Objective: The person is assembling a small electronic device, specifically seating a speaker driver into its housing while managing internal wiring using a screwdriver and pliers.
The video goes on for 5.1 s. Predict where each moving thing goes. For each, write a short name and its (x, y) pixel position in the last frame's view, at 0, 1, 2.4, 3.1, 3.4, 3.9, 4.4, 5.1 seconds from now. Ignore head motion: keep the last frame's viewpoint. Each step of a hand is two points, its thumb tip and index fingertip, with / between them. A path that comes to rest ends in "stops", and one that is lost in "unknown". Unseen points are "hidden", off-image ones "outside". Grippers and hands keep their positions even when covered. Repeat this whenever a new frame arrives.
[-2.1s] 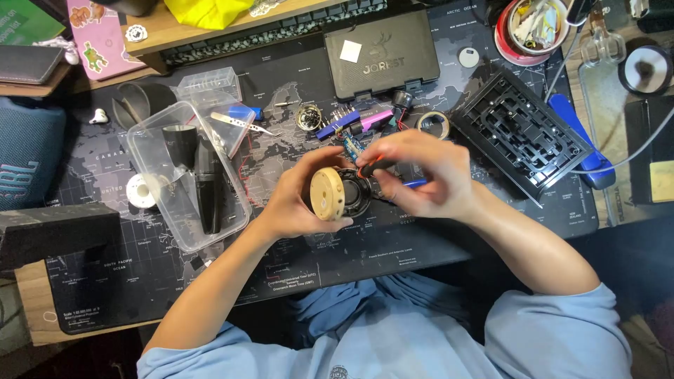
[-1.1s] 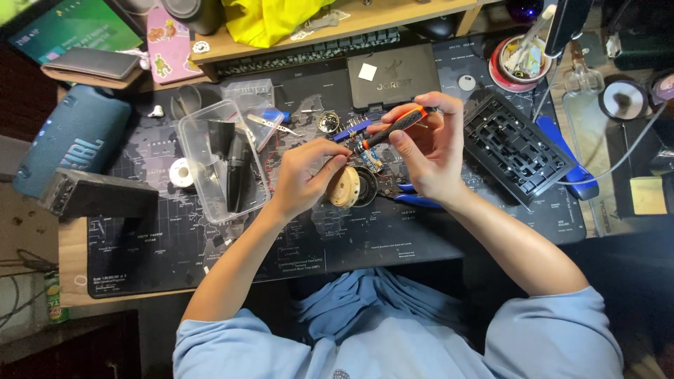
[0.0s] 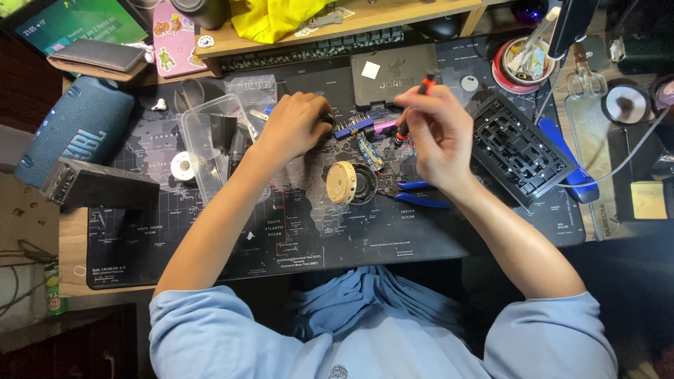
orange and black screwdriver: (415, 107) (401, 130) (402, 140) (404, 131) (402, 135) (403, 128) (393, 130) (390, 139)
small round tin of screws: (325, 124) (358, 155) (368, 173) (367, 173) (367, 174) (362, 174) stops
left hand: (329, 128)/(326, 113) (358, 174)/(360, 132) (368, 184)/(372, 154) (372, 193)/(372, 155) (371, 196)/(372, 159) (369, 193)/(362, 156) (366, 192)/(355, 156) (369, 180)/(357, 159)
right hand: (410, 109)/(396, 98) (370, 166)/(369, 139) (380, 170)/(383, 165) (383, 162)/(386, 158) (384, 168)/(385, 165) (387, 154)/(380, 150) (380, 158)/(373, 152) (371, 163)/(368, 154)

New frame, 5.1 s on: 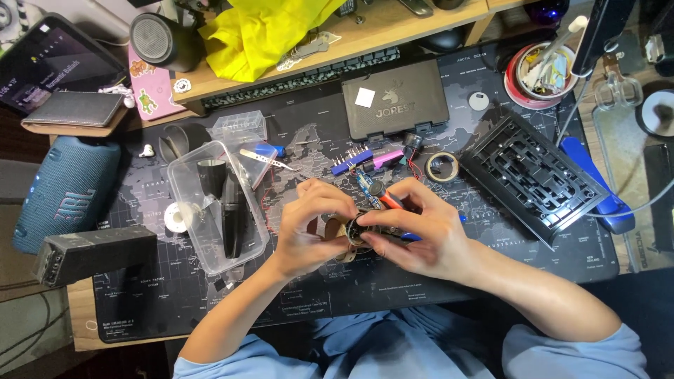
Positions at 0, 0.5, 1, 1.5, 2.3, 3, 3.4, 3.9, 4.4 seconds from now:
orange and black screwdriver: (389, 200) (395, 204) (401, 201) (405, 195) (404, 199) (399, 198) (403, 193) (415, 160) (414, 164)
small round tin of screws: (358, 230) (358, 230) (363, 230) (363, 229) (363, 231) (363, 227) (355, 214) (307, 168) (300, 191)
left hand: (369, 237)/(353, 219) (368, 233)/(354, 218) (369, 234)/(361, 223) (372, 247)/(356, 215) (369, 251)/(358, 215) (369, 242)/(357, 217) (364, 229)/(350, 200) (317, 187)/(305, 169) (282, 193)/(285, 199)
right hand: (369, 226)/(364, 221) (370, 229)/(366, 222) (369, 229)/(371, 226) (380, 224)/(377, 223) (379, 234)/(372, 225) (374, 221)/(365, 224) (380, 214)/(369, 210) (415, 169)/(411, 126) (409, 161)/(428, 138)

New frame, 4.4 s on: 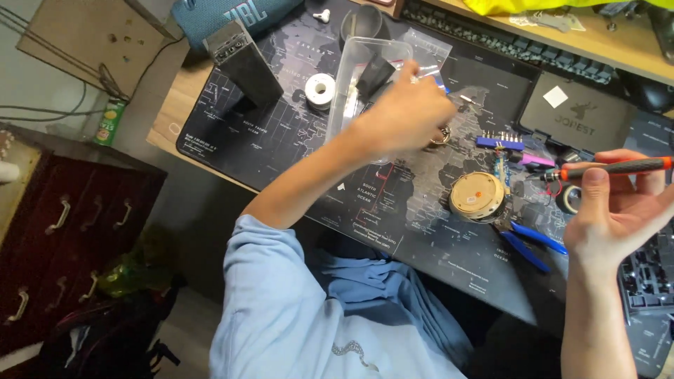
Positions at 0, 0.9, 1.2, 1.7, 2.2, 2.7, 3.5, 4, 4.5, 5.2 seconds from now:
orange and black screwdriver: (609, 168) (601, 167) (604, 164) (625, 168) (649, 165) (642, 180) (626, 183) (612, 185) (635, 178) (620, 175)
clear plastic box with black parts: (363, 89) (368, 96) (368, 92) (394, 98) stops
left hand: (432, 124)/(430, 132) (377, 128)/(380, 131) (378, 132)/(375, 130) (439, 125)/(429, 134) (531, 155)/(552, 154) (542, 181)/(542, 168) (533, 184)/(531, 172) (528, 181)/(527, 172) (528, 183)/(544, 162) (467, 228)/(489, 176)
right hand: (600, 164)/(659, 151) (587, 164)/outside (576, 163)/outside (595, 166)/outside (606, 163)/outside (604, 179)/outside (591, 183)/outside (583, 184)/outside (583, 181)/outside (576, 183)/outside

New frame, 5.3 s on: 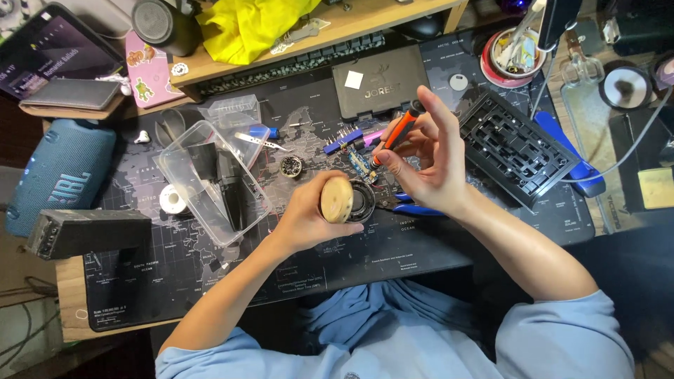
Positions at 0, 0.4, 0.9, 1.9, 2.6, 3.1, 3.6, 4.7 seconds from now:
orange and black screwdriver: (397, 133) (384, 131) (378, 134) (371, 146) (371, 147) (374, 146) (376, 146) (373, 152)
right hand: (382, 154)/(429, 86) (371, 153)/(400, 88) (368, 152)/(391, 93) (366, 156)/(371, 114) (371, 158)/(371, 122) (374, 155)/(379, 120) (373, 156)/(380, 120) (376, 154)/(373, 126)

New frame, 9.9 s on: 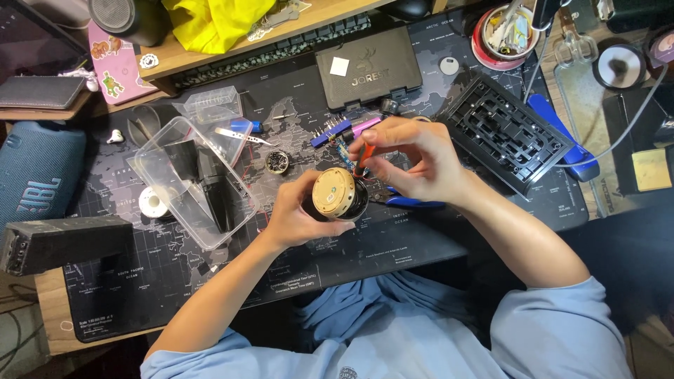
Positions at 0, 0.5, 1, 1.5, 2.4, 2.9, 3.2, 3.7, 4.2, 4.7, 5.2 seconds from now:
orange and black screwdriver: (365, 156) (368, 154) (373, 150) (345, 179) stops
cylindrical speaker housing with gold cap: (337, 197) (337, 196) (303, 178) stops
left hand: (348, 225)/(334, 183) (347, 226)/(335, 184) (288, 197)/(296, 160) (272, 163)/(295, 158) (273, 165)/(294, 159) stops
right hand: (361, 163)/(359, 137) (361, 161)/(364, 137) (364, 156)/(367, 143) (357, 177)/(345, 173) (361, 179)/(356, 173) stops

